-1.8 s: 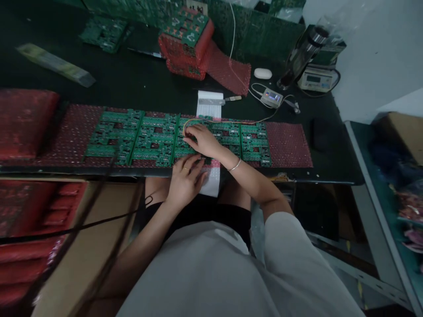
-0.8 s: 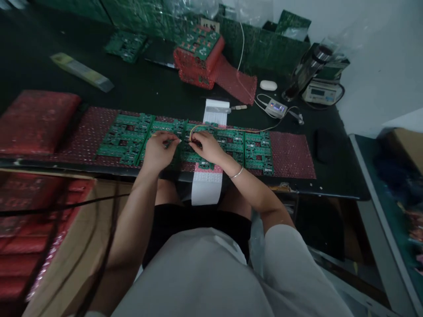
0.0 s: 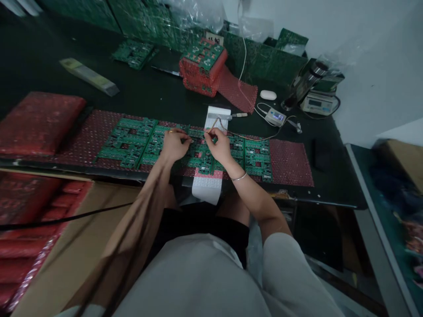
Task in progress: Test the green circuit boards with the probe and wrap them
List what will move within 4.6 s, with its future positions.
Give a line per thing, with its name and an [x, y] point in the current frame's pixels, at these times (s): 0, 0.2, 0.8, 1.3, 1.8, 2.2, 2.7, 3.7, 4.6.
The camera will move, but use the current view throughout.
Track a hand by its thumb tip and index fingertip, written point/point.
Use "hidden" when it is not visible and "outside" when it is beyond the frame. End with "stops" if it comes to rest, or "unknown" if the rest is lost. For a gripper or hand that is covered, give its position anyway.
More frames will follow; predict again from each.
wired test probe: [206, 131] [207, 131] [207, 132] [207, 132] [207, 133] [191, 124] [177, 121] stops
left hand: [190, 139]/[190, 140] [190, 139]/[191, 140] [191, 140]/[190, 141] [194, 151]/[195, 143] [196, 152]/[193, 142] [186, 162]/[180, 148] [176, 199]/[184, 199] [185, 197]/[188, 198] [186, 185]/[191, 186]
right hand: [204, 132]/[205, 135] [204, 132]/[206, 136] [204, 133]/[206, 137] [204, 133]/[206, 137] [203, 132]/[206, 137] [187, 121]/[189, 122] [175, 121]/[178, 125] [170, 119]/[180, 122] [172, 119]/[179, 122]

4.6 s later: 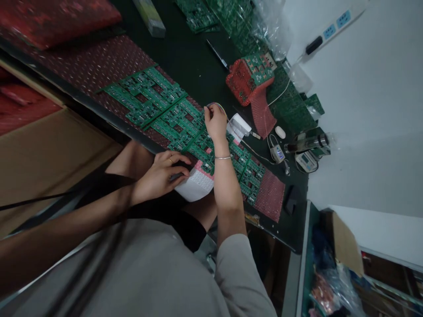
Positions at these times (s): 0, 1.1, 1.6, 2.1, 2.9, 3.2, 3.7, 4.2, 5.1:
wired test probe: [207, 107] [210, 109] [190, 127] [186, 130] [187, 129] [187, 129] [189, 126] [190, 127] [176, 113]
left hand: [187, 174]/[188, 176] [189, 122]/[200, 123] [171, 115]/[185, 111] [156, 141]/[163, 138] [190, 178]/[196, 178] [190, 177]/[193, 180] [175, 142]/[175, 147] [176, 142]/[177, 142] [175, 156]/[179, 151]
right hand: [203, 105]/[205, 111] [207, 104]/[207, 111] [185, 127]/[189, 132] [179, 130]/[185, 132] [180, 129]/[185, 132] [180, 129]/[185, 132] [184, 127]/[186, 130] [185, 127]/[186, 129] [171, 116]/[171, 118]

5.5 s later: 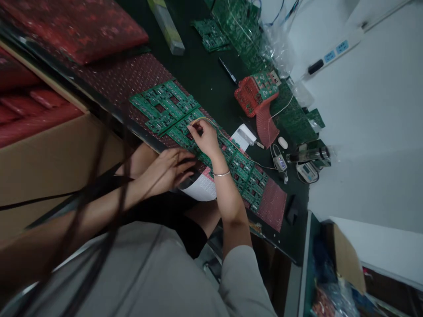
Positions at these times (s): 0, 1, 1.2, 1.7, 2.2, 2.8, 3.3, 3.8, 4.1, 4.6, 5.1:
wired test probe: [191, 125] [192, 126] [212, 118] [211, 121] [211, 121] [211, 122] [210, 122] [211, 122] [207, 111] [194, 94] [192, 93]
left hand: [192, 172]/[197, 166] [188, 136]/[189, 137] [187, 119]/[186, 121] [193, 117]/[191, 117] [192, 126]/[195, 116] [192, 128]/[197, 122] [193, 129]/[197, 124] [193, 131]/[195, 120] [196, 138]/[196, 123] [179, 136]/[179, 117] [185, 147]/[188, 136]
right hand: [185, 123]/[188, 126] [187, 123]/[190, 126] [209, 116]/[208, 119] [210, 119]/[210, 123] [210, 119]/[210, 124] [209, 120]/[210, 124] [209, 120]/[209, 124] [211, 120]/[211, 125] [207, 108]/[206, 108] [189, 90]/[192, 98] [187, 89]/[191, 98]

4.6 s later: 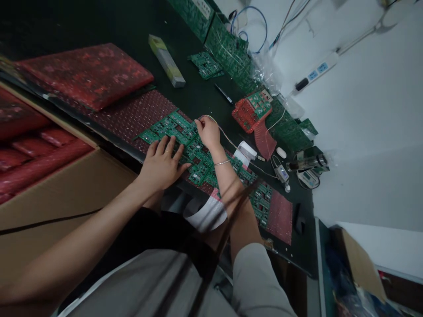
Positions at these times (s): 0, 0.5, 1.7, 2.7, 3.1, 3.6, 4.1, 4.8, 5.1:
wired test probe: [198, 121] [195, 120] [197, 116] [202, 122] [194, 127] [176, 139] [177, 134] [181, 134] [182, 133]
left hand: [188, 162]/[186, 145] [195, 174]/[196, 162] [212, 196]/[213, 199] [186, 130]/[189, 128] [177, 133]/[187, 127] [149, 149]/[155, 146] [205, 203]/[206, 198] [218, 210]/[217, 212] [208, 200]/[208, 202]
right hand: [193, 118]/[196, 124] [191, 118]/[195, 124] [193, 116]/[200, 125] [197, 117]/[198, 126] [188, 123]/[191, 131] [169, 138]/[174, 143] [170, 136]/[178, 142] [172, 136]/[184, 142] [178, 129]/[183, 142]

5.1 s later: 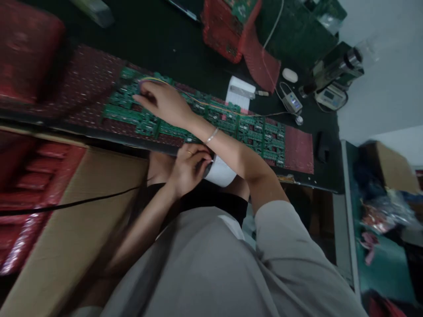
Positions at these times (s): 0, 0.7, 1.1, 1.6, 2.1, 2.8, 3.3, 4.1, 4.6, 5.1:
wired test probe: [139, 90] [146, 96] [142, 94] [113, 84] [110, 79] [128, 84] [112, 68] [176, 100] [183, 111] [180, 98]
left hand: [206, 158]/[208, 160] [137, 125]/[138, 126] [141, 135]/[148, 128] [153, 140]/[152, 131] [188, 154]/[189, 147] [226, 165]/[227, 166] [227, 164]/[227, 167] [114, 111]/[125, 112] [84, 121]/[93, 118] [49, 125]/[57, 126]
right hand: [128, 85]/[150, 102] [138, 94]/[151, 106] [135, 92]/[148, 103] [118, 90]/[116, 96] [122, 57]/[141, 85] [137, 71]/[138, 72] [130, 61]/[141, 83] [176, 100]/[175, 104] [175, 108]/[178, 115] unknown

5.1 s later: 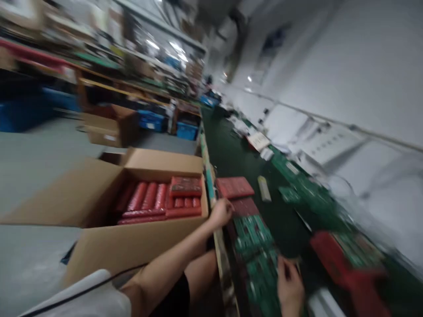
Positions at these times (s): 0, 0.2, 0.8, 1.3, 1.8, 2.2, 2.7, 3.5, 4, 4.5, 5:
wired test probe: [282, 253] [283, 251] [284, 252] [283, 252] [284, 251] [283, 251] [307, 219] [333, 246] stops
left hand: [231, 210]/[232, 212] [236, 199]/[237, 201] [253, 212]/[251, 213] [254, 213]/[253, 214] [253, 221]/[254, 216] [254, 222]/[255, 213] unknown

